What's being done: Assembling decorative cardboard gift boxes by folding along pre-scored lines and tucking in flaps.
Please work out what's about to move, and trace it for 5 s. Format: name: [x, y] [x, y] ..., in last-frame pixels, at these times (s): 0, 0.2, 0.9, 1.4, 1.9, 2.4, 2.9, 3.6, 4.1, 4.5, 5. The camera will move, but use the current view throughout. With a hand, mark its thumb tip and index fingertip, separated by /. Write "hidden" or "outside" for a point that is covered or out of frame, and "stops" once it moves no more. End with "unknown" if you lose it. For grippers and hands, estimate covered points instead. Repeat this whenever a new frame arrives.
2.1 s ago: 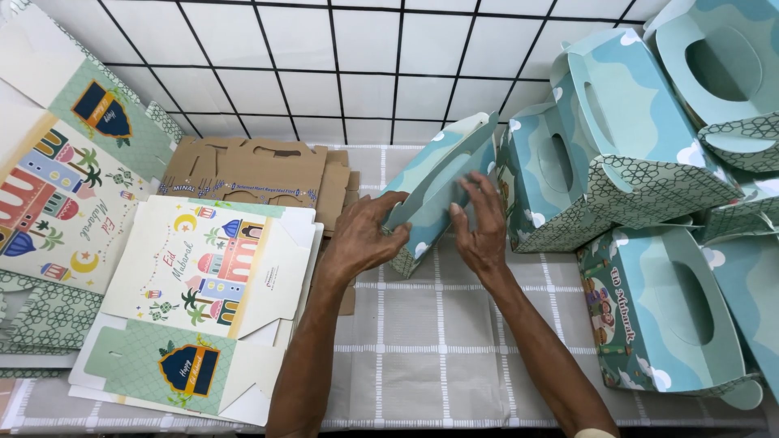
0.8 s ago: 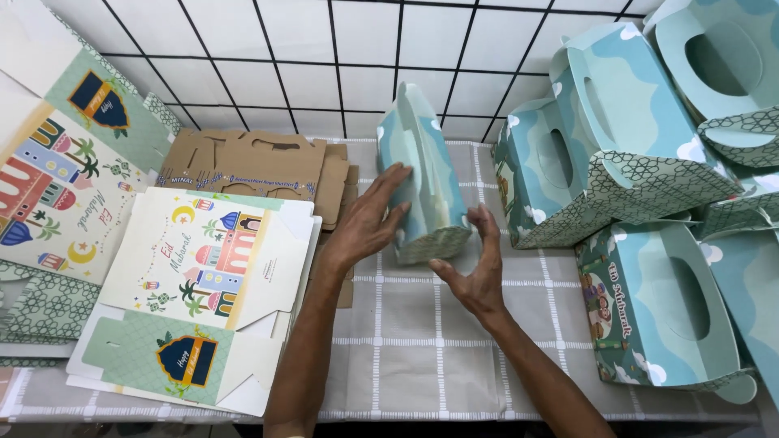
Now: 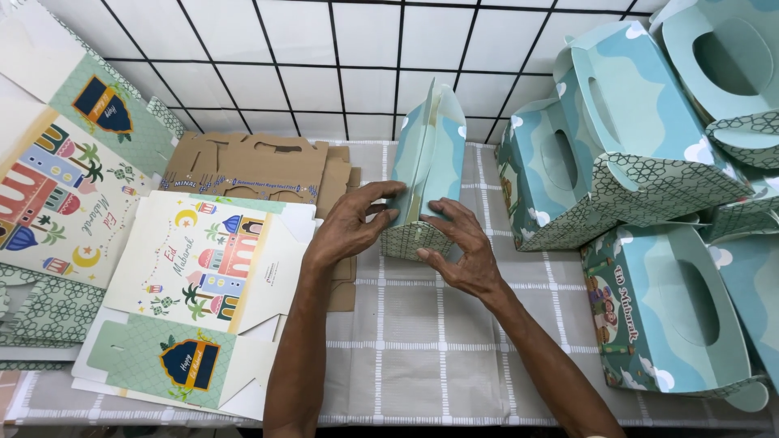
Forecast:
teal gable gift box with handle: [425, 174] [424, 172] [424, 171] [428, 173] [428, 176] [424, 175] [420, 185] [423, 178] [423, 178] [422, 178] [439, 188]
left hand: [395, 211]/[407, 185] [394, 211]/[404, 183] [393, 204]/[401, 174] [397, 178]/[417, 157] [399, 182]/[418, 168] [406, 181]/[427, 171] [394, 196]/[416, 192] [409, 222]/[428, 202] [404, 211]/[429, 204] [404, 243]/[427, 210] [402, 246]/[433, 223]
right hand: [419, 250]/[422, 217] [420, 254]/[423, 218] [410, 249]/[419, 197] [427, 240]/[441, 177] [459, 207]/[452, 156] [462, 200]/[453, 163] [421, 252]/[424, 240] [425, 240]/[423, 240] [408, 274]/[420, 238] [425, 244]/[424, 241] [421, 256]/[419, 251]

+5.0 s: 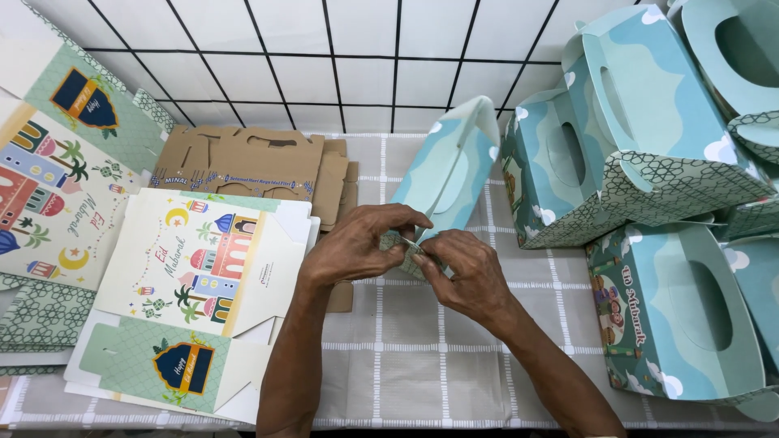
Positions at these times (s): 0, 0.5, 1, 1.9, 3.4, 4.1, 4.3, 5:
teal gable gift box with handle: [439, 185] [453, 200] [451, 199] [423, 171] [422, 173] [422, 175] [421, 178] [436, 181]
left hand: [400, 246]/[433, 222] [388, 238]/[404, 216] [395, 240]/[398, 235] [403, 226]/[406, 223] [427, 182]/[424, 155] [431, 183]/[425, 203] [429, 182]/[428, 205] [399, 214]/[407, 213]
right hand: [420, 255]/[419, 251] [423, 223]/[415, 213] [421, 225]/[415, 217] [419, 238]/[424, 229] [427, 227]/[425, 224] [427, 231]/[425, 229] [428, 232]/[427, 229] [416, 208]/[403, 190]

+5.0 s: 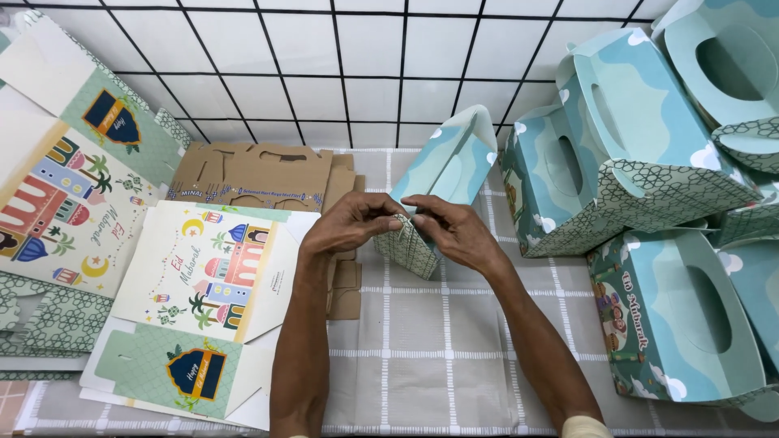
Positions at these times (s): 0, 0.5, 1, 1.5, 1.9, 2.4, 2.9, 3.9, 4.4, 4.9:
left hand: [405, 220]/[412, 219] [400, 212]/[404, 210] [391, 220]/[393, 216] [392, 218]/[402, 210] [391, 217]/[403, 207] [396, 222]/[407, 210] [402, 218]/[411, 207] [413, 208]/[417, 205] [410, 206]/[415, 204] [415, 202]/[419, 200]
right hand: [421, 215]/[408, 198] [415, 209]/[402, 207] [417, 207]/[407, 187] [414, 204]/[412, 171] [432, 189]/[444, 149] [425, 194]/[440, 152] [416, 200]/[420, 175] [418, 206]/[418, 190] [422, 206]/[422, 190] [426, 200]/[422, 189]

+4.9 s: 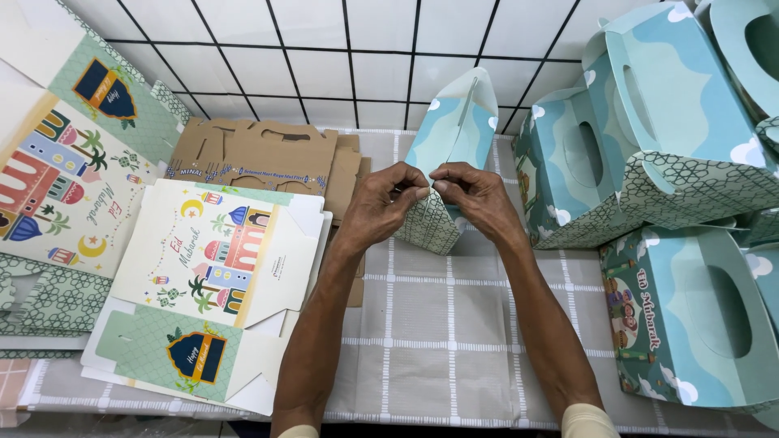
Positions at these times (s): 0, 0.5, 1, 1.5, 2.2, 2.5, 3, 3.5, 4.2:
teal gable gift box with handle: [447, 159] [444, 159] [473, 164] [474, 170] [471, 195] [472, 197] [470, 200] [469, 206] [482, 215]
left hand: [425, 189]/[429, 187] [426, 193]/[432, 187] [397, 174]/[407, 171] [407, 174]/[390, 148] [388, 156]/[390, 154] [388, 160]/[396, 153] [396, 166]/[392, 154] [396, 170]/[387, 163] [404, 169]/[413, 167]
right hand: [437, 186]/[432, 175] [436, 180]/[433, 169] [427, 169]/[434, 150] [419, 156]/[423, 140] [421, 165]/[418, 164] [423, 163]/[420, 164] [422, 163]/[417, 162] [424, 168]/[417, 166] [430, 171]/[424, 170]

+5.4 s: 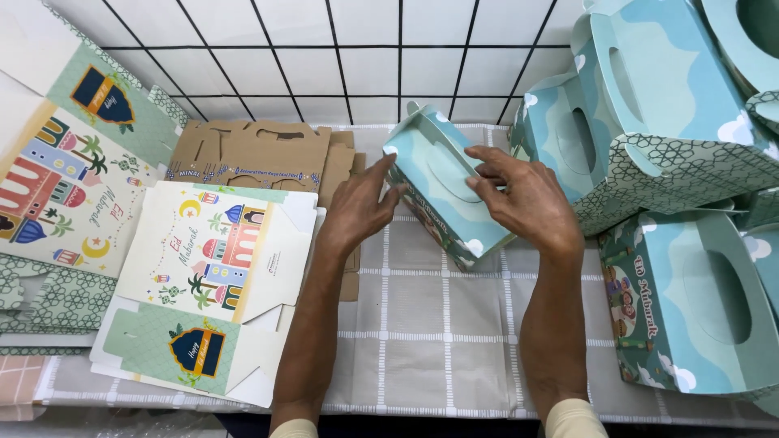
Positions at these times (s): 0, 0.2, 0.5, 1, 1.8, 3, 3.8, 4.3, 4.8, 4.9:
teal gable gift box with handle: [453, 185] [454, 186] [442, 176] [436, 174] [432, 157] [437, 178] [439, 179] [429, 156] [430, 149] [427, 147]
left hand: [398, 190]/[394, 163] [412, 173]/[397, 143] [412, 171]/[397, 130] [417, 171]/[416, 149] [421, 201]/[429, 196] [396, 218]/[395, 219] [388, 206]/[387, 195] [389, 167]/[385, 161] [409, 164]/[405, 150] [412, 164]/[409, 150]
right hand: [477, 181]/[468, 148] [490, 151]/[483, 131] [464, 173]/[462, 143] [465, 166]/[458, 150] [463, 198]/[453, 196] [433, 179]/[429, 145] [409, 191]/[405, 188] [413, 187]/[409, 183] [437, 173]/[426, 177] [439, 174]/[427, 176]

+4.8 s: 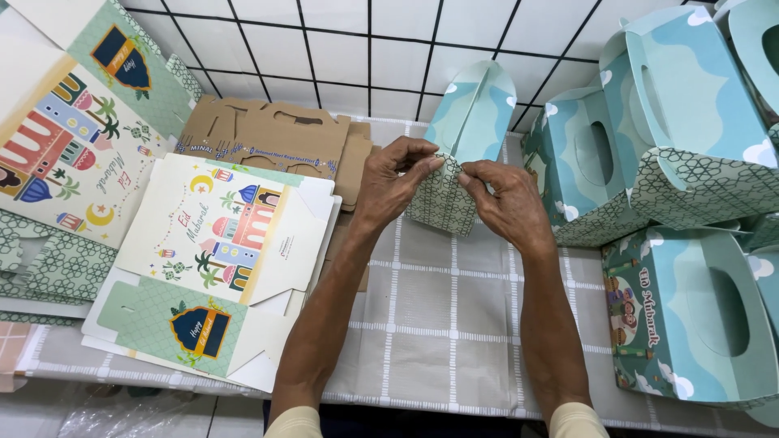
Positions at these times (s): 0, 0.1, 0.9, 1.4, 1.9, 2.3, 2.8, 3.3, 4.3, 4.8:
teal gable gift box with handle: [464, 146] [461, 144] [446, 150] [444, 155] [443, 156] [455, 154] [472, 139] [489, 143] [474, 203] [478, 203]
left hand: [441, 158]/[439, 144] [444, 159]/[443, 144] [438, 176]/[443, 175] [438, 185]/[439, 184] [439, 181]/[438, 182] [429, 169]/[434, 169] [410, 176]/[386, 117] [411, 168]/[409, 117] [400, 153]/[406, 138] [406, 160]/[406, 147]
right hand: [466, 171]/[454, 173] [468, 172]/[455, 173] [462, 174]/[450, 172] [441, 174]/[431, 166] [445, 174]/[432, 167] [447, 171]/[442, 161] [433, 153]/[430, 140] [443, 147]/[435, 141] [457, 165]/[439, 148] [458, 170]/[441, 156]

